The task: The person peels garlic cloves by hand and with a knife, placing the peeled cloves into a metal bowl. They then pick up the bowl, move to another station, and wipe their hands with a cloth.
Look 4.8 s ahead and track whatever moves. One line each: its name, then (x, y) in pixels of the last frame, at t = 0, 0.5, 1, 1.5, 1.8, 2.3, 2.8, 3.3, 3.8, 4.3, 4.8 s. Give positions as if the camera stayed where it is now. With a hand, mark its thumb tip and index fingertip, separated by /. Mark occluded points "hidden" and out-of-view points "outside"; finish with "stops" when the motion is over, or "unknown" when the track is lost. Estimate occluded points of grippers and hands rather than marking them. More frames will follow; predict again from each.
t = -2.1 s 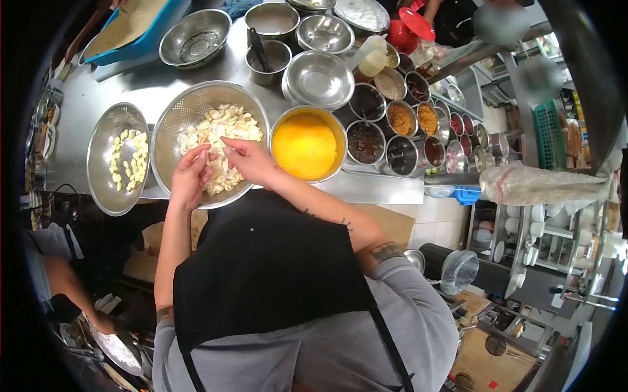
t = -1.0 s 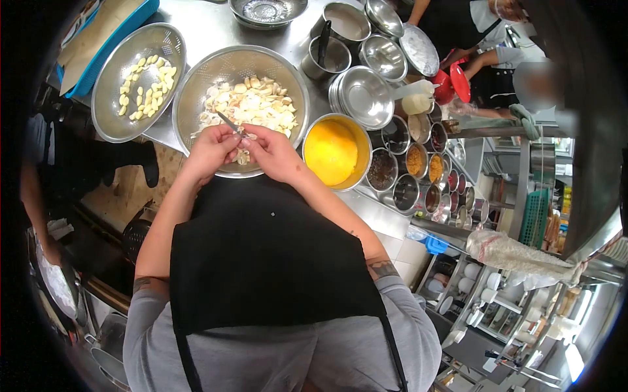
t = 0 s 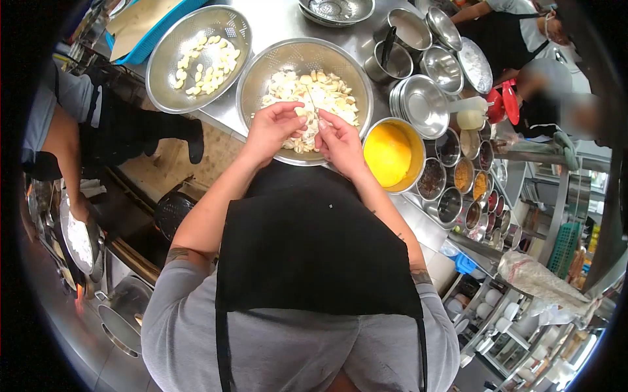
small paring knife: (315, 109) (310, 106) (307, 109) (302, 113) (303, 111) (303, 109) (306, 108) (309, 107) (313, 124) (318, 106) (309, 109)
garlic clove: (301, 112) (310, 116) (308, 117) (307, 121) (308, 122) (309, 119) (310, 119) (309, 118) (304, 124) (304, 117) (305, 113)
left hand: (303, 120)/(304, 107) (313, 119)/(315, 117) (308, 119)/(312, 120) (305, 124)/(307, 125) (308, 125)/(309, 126) (310, 124)/(311, 125) (312, 124)/(314, 122) (306, 117)/(314, 111) (303, 132)/(307, 119) (298, 116)/(305, 108) (301, 114)/(303, 106)
right hand: (319, 125)/(314, 114) (318, 127)/(313, 113) (315, 130)/(310, 114) (312, 133)/(309, 117) (313, 131)/(311, 125) (315, 126)/(311, 123) (316, 123)/(315, 124) (321, 121)/(317, 127) (335, 108)/(327, 112) (325, 119)/(317, 117) (315, 128)/(309, 112)

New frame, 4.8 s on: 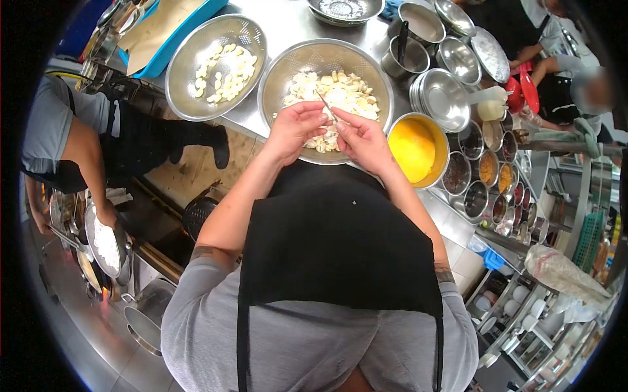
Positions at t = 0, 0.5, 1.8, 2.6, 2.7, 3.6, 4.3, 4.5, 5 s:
small paring knife: (330, 110) (330, 112) (342, 116) (338, 111) (335, 105) (339, 107) stops
left hand: (322, 115)/(324, 107) (324, 118)/(327, 105) (327, 119)/(327, 107) (335, 119)/(332, 111) (335, 119)/(335, 111) (330, 118)/(333, 108) (324, 117)/(329, 110) (320, 114)/(324, 106) (318, 110)/(321, 102)
right hand: (337, 128)/(330, 112) (339, 124)/(332, 113) (341, 128)/(340, 104) (343, 123)/(338, 109) (345, 123)/(339, 111) (347, 121)/(337, 112) (347, 121)/(342, 111) (346, 121)/(343, 107) (345, 123)/(349, 97)

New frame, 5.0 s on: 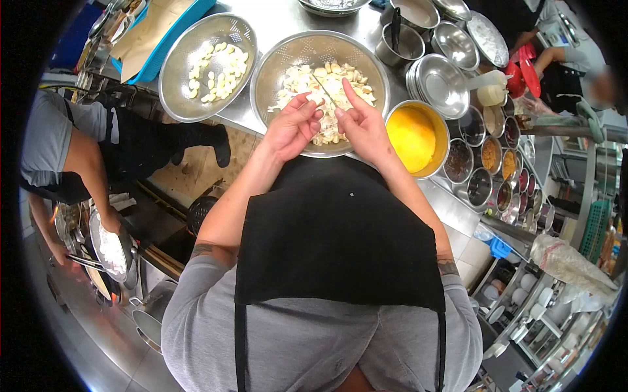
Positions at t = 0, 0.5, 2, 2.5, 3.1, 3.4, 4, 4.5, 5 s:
small paring knife: (333, 102) (322, 100) (331, 100) (327, 97) (326, 103) (327, 99) (342, 100) (334, 96) (340, 90)
garlic clove: (314, 98) (320, 102) (324, 104) (327, 105) (321, 105) (322, 107) (313, 97) (305, 92) (236, 56)
left hand: (310, 102)/(313, 94) (317, 104)/(319, 96) (320, 110)/(323, 101) (323, 112)/(326, 104) (319, 113)/(321, 100) (320, 113)/(322, 103) (306, 99)/(316, 87) (296, 93)/(307, 82) (236, 59)/(237, 46)
right hand: (338, 114)/(340, 87) (332, 117)/(329, 99) (340, 115)/(338, 96) (340, 115)/(333, 99) (337, 120)/(330, 94) (340, 117)/(330, 101) (345, 110)/(340, 92) (342, 110)/(336, 97) (346, 106)/(344, 91)

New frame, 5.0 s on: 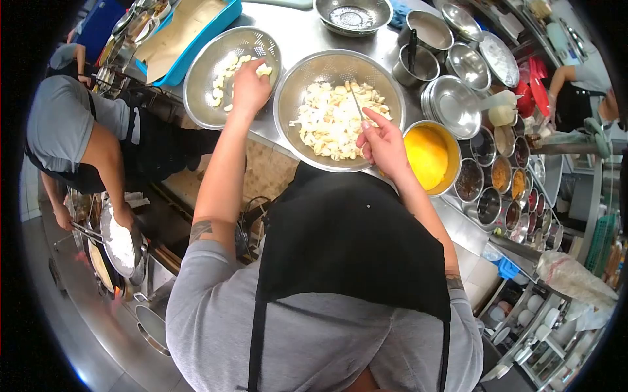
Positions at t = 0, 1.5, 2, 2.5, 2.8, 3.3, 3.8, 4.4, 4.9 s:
small paring knife: (359, 109) (361, 117) (359, 119) (342, 117) (342, 115) (347, 108) (359, 111) (363, 107) (356, 118)
garlic clove: hidden (336, 120) (335, 120) (346, 125) (349, 124) (353, 119) (351, 123) (345, 129) (348, 112)
left hand: (262, 73)/(263, 60) (337, 121)/(336, 120) (338, 123)/(344, 118) (342, 119)/(349, 129) (345, 121)/(354, 128) (352, 122)/(358, 130) (348, 125)/(352, 127) (345, 138)/(349, 120) (342, 121)/(342, 105)
right hand: (364, 124)/(363, 110) (363, 125)/(358, 115) (363, 126)/(357, 116) (353, 135)/(349, 118) (353, 133)/(350, 121) (357, 128)/(355, 125) (366, 124)/(364, 131) (369, 117)/(359, 117) (356, 129)/(353, 107)

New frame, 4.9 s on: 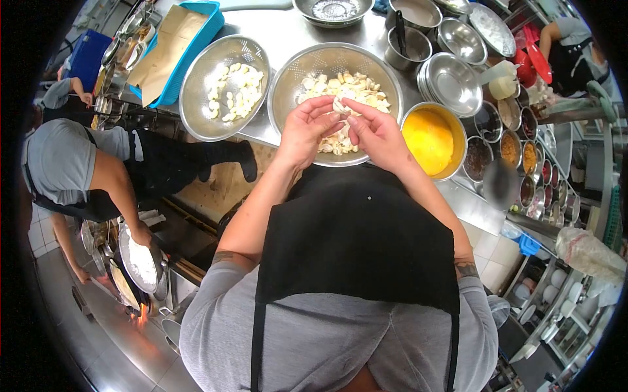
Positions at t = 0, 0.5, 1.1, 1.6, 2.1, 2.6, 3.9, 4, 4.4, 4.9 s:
small paring knife: (347, 111) (332, 113) (329, 117) (344, 118) (331, 109) (338, 105) (341, 108) stops
right hand: (349, 122)/(343, 100) (346, 128)/(337, 109) (343, 134)/(334, 116) (351, 125)/(340, 115) (348, 125)/(341, 107) (351, 120)/(342, 111) (354, 120)/(339, 110) (354, 119)/(340, 110) (354, 119)/(341, 111) (357, 118)/(342, 115)

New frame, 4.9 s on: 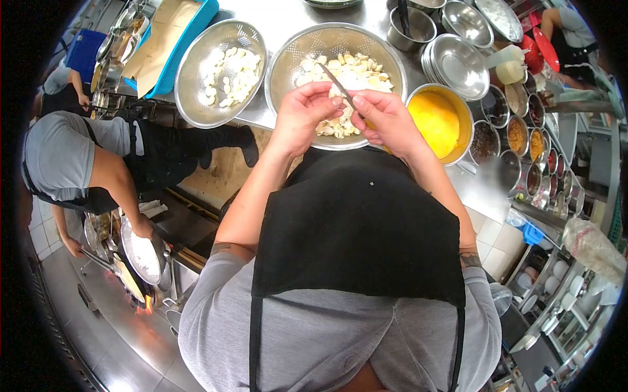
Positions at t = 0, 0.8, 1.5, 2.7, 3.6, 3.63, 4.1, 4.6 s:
garlic clove: (336, 92) (338, 98) (338, 97) (326, 92) (331, 89) (331, 89) (321, 88) (320, 90)
left hand: (336, 101)/(336, 86) (336, 108)/(332, 99) (339, 108)/(340, 90) (323, 99)/(325, 86) (323, 95)/(330, 85) (323, 95)/(331, 85) (312, 89)/(326, 79) (309, 90)/(324, 81)
right hand: (358, 99)/(342, 96) (347, 111)/(337, 91) (354, 104)/(340, 96) (353, 106)/(358, 68) (353, 107)/(350, 72) (353, 107)/(350, 72) (361, 95)/(359, 103) (355, 101)/(349, 86)

